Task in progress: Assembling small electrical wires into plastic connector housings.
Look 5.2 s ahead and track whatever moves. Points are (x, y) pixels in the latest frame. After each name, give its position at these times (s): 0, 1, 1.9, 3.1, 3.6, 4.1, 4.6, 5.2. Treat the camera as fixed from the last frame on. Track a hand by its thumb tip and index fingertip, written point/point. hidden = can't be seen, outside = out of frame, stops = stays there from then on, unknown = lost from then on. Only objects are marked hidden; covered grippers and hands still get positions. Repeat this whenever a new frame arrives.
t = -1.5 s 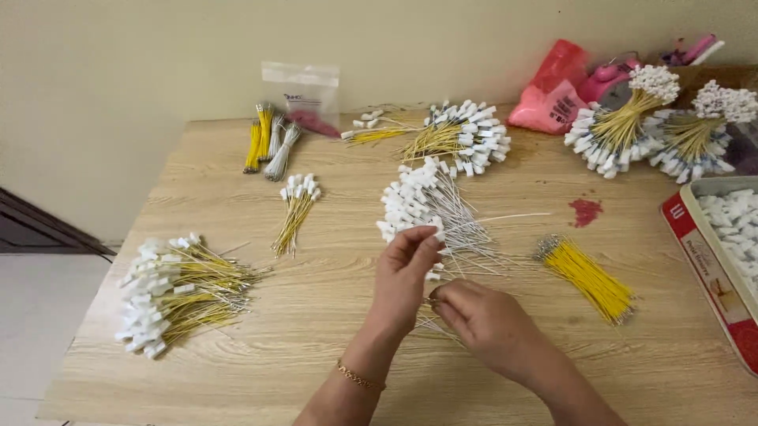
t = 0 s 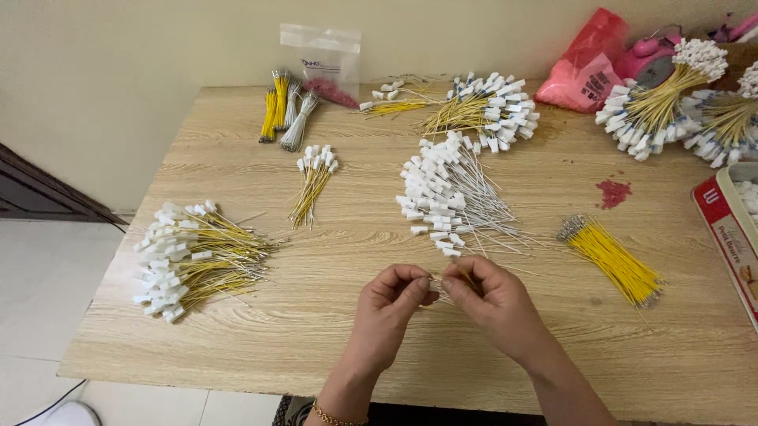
small bunch of yellow wires: (464, 277) (463, 281) (451, 278) (529, 257) (520, 241) (472, 261) (462, 271) (458, 272)
left hand: (422, 282)/(427, 280) (411, 281)/(414, 269) (420, 283)/(424, 273) (454, 204)/(458, 195) (445, 212)/(452, 197) (423, 265)/(427, 253) (420, 274)/(422, 259) (424, 276)/(427, 265)
right hand: (449, 286)/(445, 279) (450, 287)/(447, 278) (441, 286)/(444, 280) (517, 252)/(517, 250) (499, 248)/(492, 242) (462, 267)/(459, 257) (448, 275)/(452, 272) (446, 274)/(448, 273)

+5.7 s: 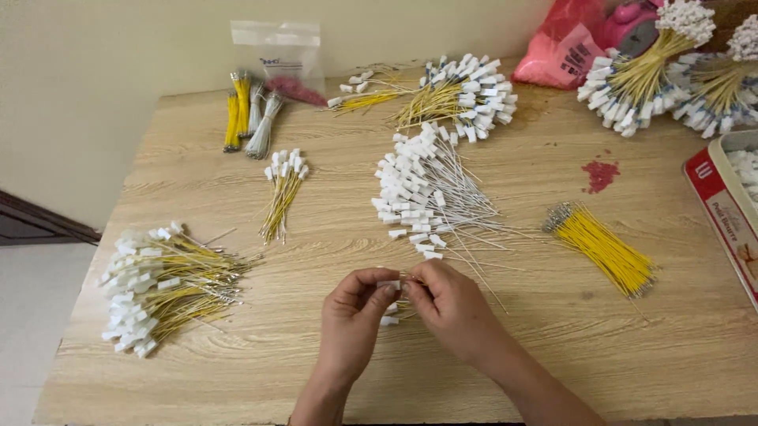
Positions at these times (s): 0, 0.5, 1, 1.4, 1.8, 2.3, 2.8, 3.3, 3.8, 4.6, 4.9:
white connector with white wire: hidden hidden hidden (430, 237) (413, 281) (413, 286) (410, 284) (392, 266) (387, 268) (378, 272) (378, 272)
small bunch of yellow wires: (416, 283) (504, 248) (502, 259) (482, 261) (449, 286) (451, 292) (443, 286) (479, 274) (513, 262) (495, 264) (488, 273)
left hand: (389, 288)/(392, 276) (423, 229)/(432, 211) (433, 204)/(438, 203) (423, 244)/(427, 236) (399, 273)/(415, 271) (400, 280)/(413, 274) (400, 277)/(412, 273) (394, 281)/(400, 273) (425, 242)/(428, 230) (441, 241)/(439, 239) (428, 256)/(426, 251)
right hand: (408, 285)/(415, 284) (496, 249)/(492, 239) (483, 260)/(481, 256) (469, 267)/(466, 258) (441, 290)/(439, 278) (432, 293)/(431, 280) (428, 287)/(434, 281) (439, 273)/(433, 276) (500, 261)/(497, 257) (479, 267)/(476, 258) (470, 275)/(468, 265)

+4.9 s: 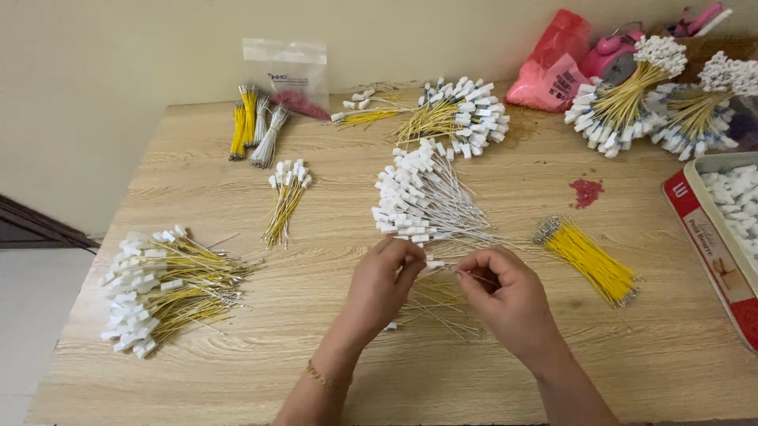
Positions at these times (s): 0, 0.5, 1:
white connector with white wire: (430, 263) (404, 292) (409, 294)
small bunch of yellow wires: (477, 276) (447, 297) (448, 297)
left hand: (422, 261)/(419, 255) (408, 302)/(412, 286) (414, 299)/(419, 286)
right hand: (461, 278)/(459, 269) (428, 297)/(432, 287) (428, 298)/(428, 289)

